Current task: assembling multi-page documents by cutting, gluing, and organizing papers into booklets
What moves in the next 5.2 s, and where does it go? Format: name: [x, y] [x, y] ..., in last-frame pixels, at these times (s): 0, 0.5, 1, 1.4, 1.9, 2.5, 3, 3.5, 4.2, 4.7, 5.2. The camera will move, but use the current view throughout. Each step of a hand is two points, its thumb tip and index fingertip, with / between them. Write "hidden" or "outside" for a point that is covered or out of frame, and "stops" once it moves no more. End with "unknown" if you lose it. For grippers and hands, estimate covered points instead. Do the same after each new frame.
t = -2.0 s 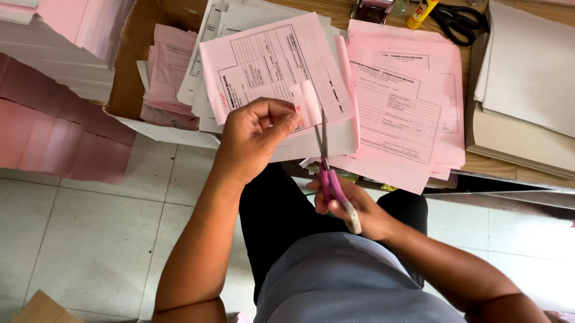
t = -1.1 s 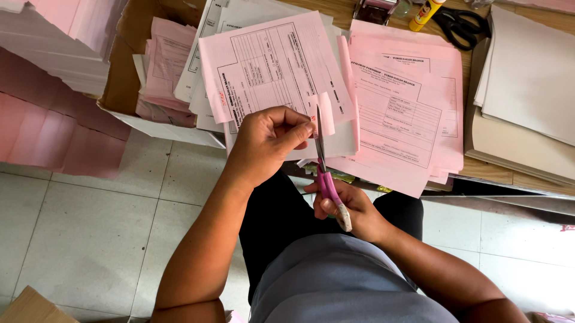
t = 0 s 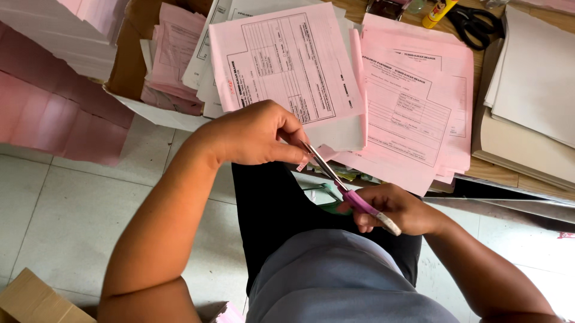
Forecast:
purple-handled scissors: [342, 188] [339, 195] [380, 120] [352, 73] stops
yellow glue stick: [438, 12] [438, 12] [438, 12] [438, 12] [438, 12] outside [309, 46] [307, 45] [303, 52] [307, 50] [300, 57]
small pink paper slip: [308, 156] [305, 167] [299, 129] [295, 102] [290, 72] [286, 76] [297, 80] [286, 75] stops
left hand: [306, 163]/[310, 159] [301, 172]/[305, 168] [267, 89]/[271, 99] [286, 78]/[276, 87] [292, 72]/[281, 74] [258, 88]/[278, 79] [279, 95]/[294, 79] [275, 95]/[288, 87] [272, 96]/[288, 84] [271, 96]/[288, 84] [260, 97]/[271, 76]
right hand: [358, 221]/[345, 217] [363, 227]/[348, 227] [390, 150]/[387, 145] [360, 95]/[366, 84] [446, 11]/outside outside [325, 39]/[318, 45] [317, 42]/[315, 41] [288, 67]/[304, 56] [292, 65]/[309, 53] [286, 71]/[302, 67]

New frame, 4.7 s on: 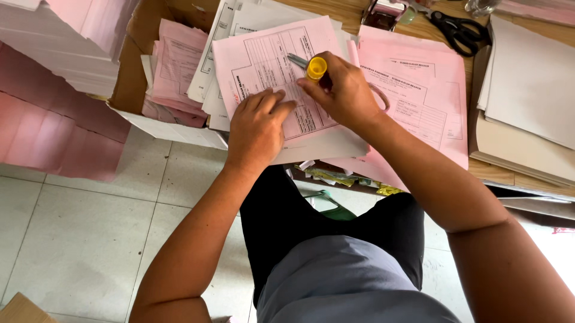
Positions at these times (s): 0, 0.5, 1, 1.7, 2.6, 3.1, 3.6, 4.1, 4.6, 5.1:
yellow glue stick: [316, 68] [311, 75] [316, 64] [341, 70] [343, 71] [438, 15] [445, 3] [441, 19] stops
small pink paper slip: [291, 92] [289, 90] [285, 90] [319, 90] [317, 87] [293, 85] [280, 84] [327, 87] [347, 105] [398, 130]
left hand: [279, 112]/[295, 99] [269, 113]/[279, 93] [264, 115]/[275, 89] [321, 95]/[320, 100] [319, 94]/[306, 106] [296, 88]/[290, 95] [278, 90]/[279, 89] [325, 91]/[308, 87] [343, 108]/[318, 93] [336, 181]/[368, 108]
right hand: [300, 81]/[315, 70] [294, 87]/[310, 83] [315, 55]/[314, 62] [347, 50]/[333, 69] [354, 49]/[340, 71] [435, 24]/[455, 5] [429, 15]/outside [351, 95]/[359, 73] [355, 101]/[350, 101] [394, 188]/[436, 117]

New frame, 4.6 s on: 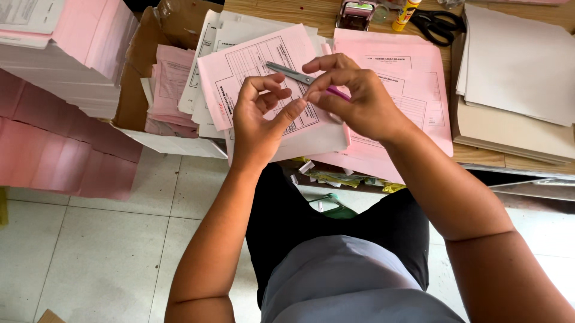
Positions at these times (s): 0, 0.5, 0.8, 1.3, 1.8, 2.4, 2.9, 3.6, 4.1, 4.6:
small pink paper slip: [305, 99] [356, 118] [385, 129] [430, 146] [503, 141] outside [523, 72] [405, 92] [400, 93] [394, 103]
pink printed form: [373, 144] [373, 144] [409, 107] [445, 129] [500, 140] [521, 116] [464, 122] stops
left hand: [300, 102]/[278, 91] [316, 174]/[334, 102] [290, 152]/[314, 118] [314, 144]/[329, 104] [399, 132]/[400, 115] [434, 110]/[440, 111] [428, 141]/[422, 122] [396, 93]/[399, 86] [392, 102]/[396, 84] [392, 103]/[395, 84]
right hand: [312, 95]/[308, 95] [368, 175]/[393, 102] [434, 160]/[418, 131] [472, 147]/[452, 144] [513, 147]/[525, 140] outside [554, 113]/[533, 82] [418, 82]/[419, 104] [416, 83]/[412, 102] [402, 100]/[411, 102]

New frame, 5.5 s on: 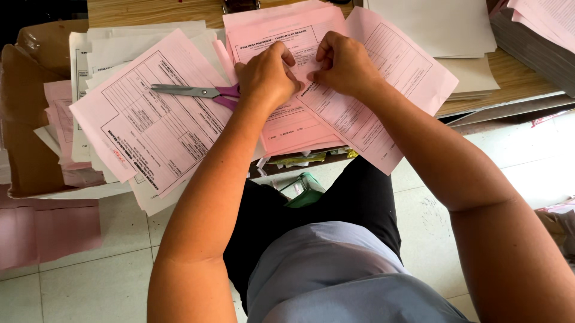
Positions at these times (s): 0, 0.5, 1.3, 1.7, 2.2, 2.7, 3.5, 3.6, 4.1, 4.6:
purple-handled scissors: [212, 92] [212, 92] [212, 92] [206, 94] [327, 8] [433, 3] stops
small pink paper slip: [305, 83] [304, 82] hidden hidden [305, 82] [305, 82] [201, 84] [185, 85] [86, 87] [88, 87]
pink printed form with cut corner: [153, 112] [153, 112] [153, 112] [153, 112] [85, 86] [46, 117] stops
pink printed form: [382, 88] [382, 88] [382, 88] [382, 88] [382, 88] [382, 88] [214, 119] [184, 132] [158, 123] [158, 122]
left hand: [303, 85]/[291, 65] [304, 86]/[292, 65] [210, 88]/[202, 68] [162, 170]/[129, 145] [47, 129]/[44, 128] [65, 120]/[46, 106] [104, 132]/[138, 104] [115, 142]/[101, 107] [117, 135]/[52, 104] [167, 128]/[143, 105]
right hand: [312, 79]/[322, 60] [312, 80]/[321, 60] [273, 78]/[274, 68] [231, 111]/[216, 89] [350, 32]/[335, 8] [419, 90]/[409, 42] [265, 151]/[227, 136] [224, 176]/[197, 163] [217, 124]/[207, 97] [240, 96]/[229, 82]

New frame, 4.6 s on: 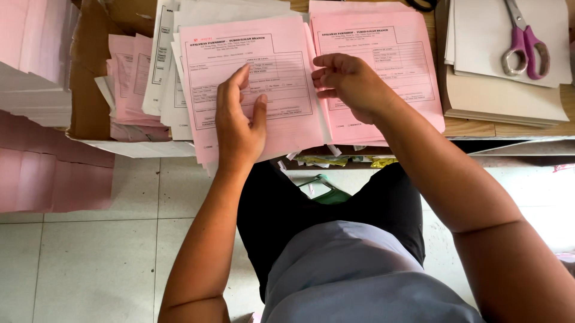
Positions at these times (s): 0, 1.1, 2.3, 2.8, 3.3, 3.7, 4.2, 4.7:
pink printed form: [253, 88] [241, 56] hidden hidden hidden hidden hidden hidden
set of white and pink forms: [214, 167] [247, 93] hidden hidden hidden hidden hidden hidden
pink printed form with red numbers: hidden [277, 102] [277, 102] [277, 102] [277, 102] [259, 92] [262, 95] outside
left hand: [260, 96]/[246, 68] [255, 68]/[259, 48] [187, 37]/[188, 19] [219, 45]/[216, 29] [235, 51]/[233, 39] [274, 51]/[271, 8] [305, 20]/[315, 4] [95, 1]/outside
right hand: [325, 80]/[313, 66] [293, 76]/[296, 17] unknown

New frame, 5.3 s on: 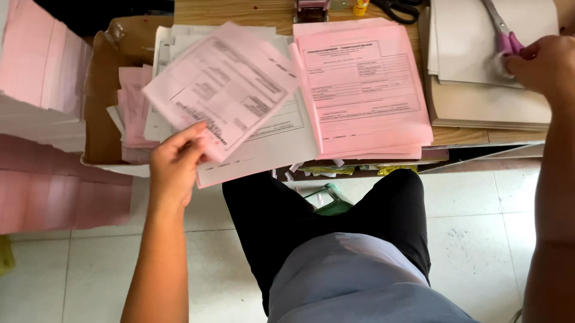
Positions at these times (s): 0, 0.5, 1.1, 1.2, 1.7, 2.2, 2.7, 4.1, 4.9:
purple-handled scissors: [505, 36] [311, 192] [293, 178] [295, 177] [295, 175] [296, 174] [312, 195] stops
pink printed form with red numbers: [225, 90] [264, 79] [276, 88] [277, 88] [276, 90] [278, 93] [291, 138] [295, 152] [297, 154]
left hand: [201, 138]/[202, 124] [245, 133]/[237, 104] [255, 145]/[251, 116] [255, 145]/[252, 116] [255, 146]/[251, 111] [257, 147]/[253, 108] [234, 190]/[254, 144] [237, 205]/[268, 167] [239, 205]/[269, 168]
right hand: [509, 60]/[514, 64] [336, 219]/[315, 222] [296, 205]/[297, 215] [298, 206]/[298, 212] [300, 203]/[296, 205] [300, 204]/[297, 205] [334, 218]/[328, 226] [334, 221]/[322, 221] [333, 221]/[319, 221]

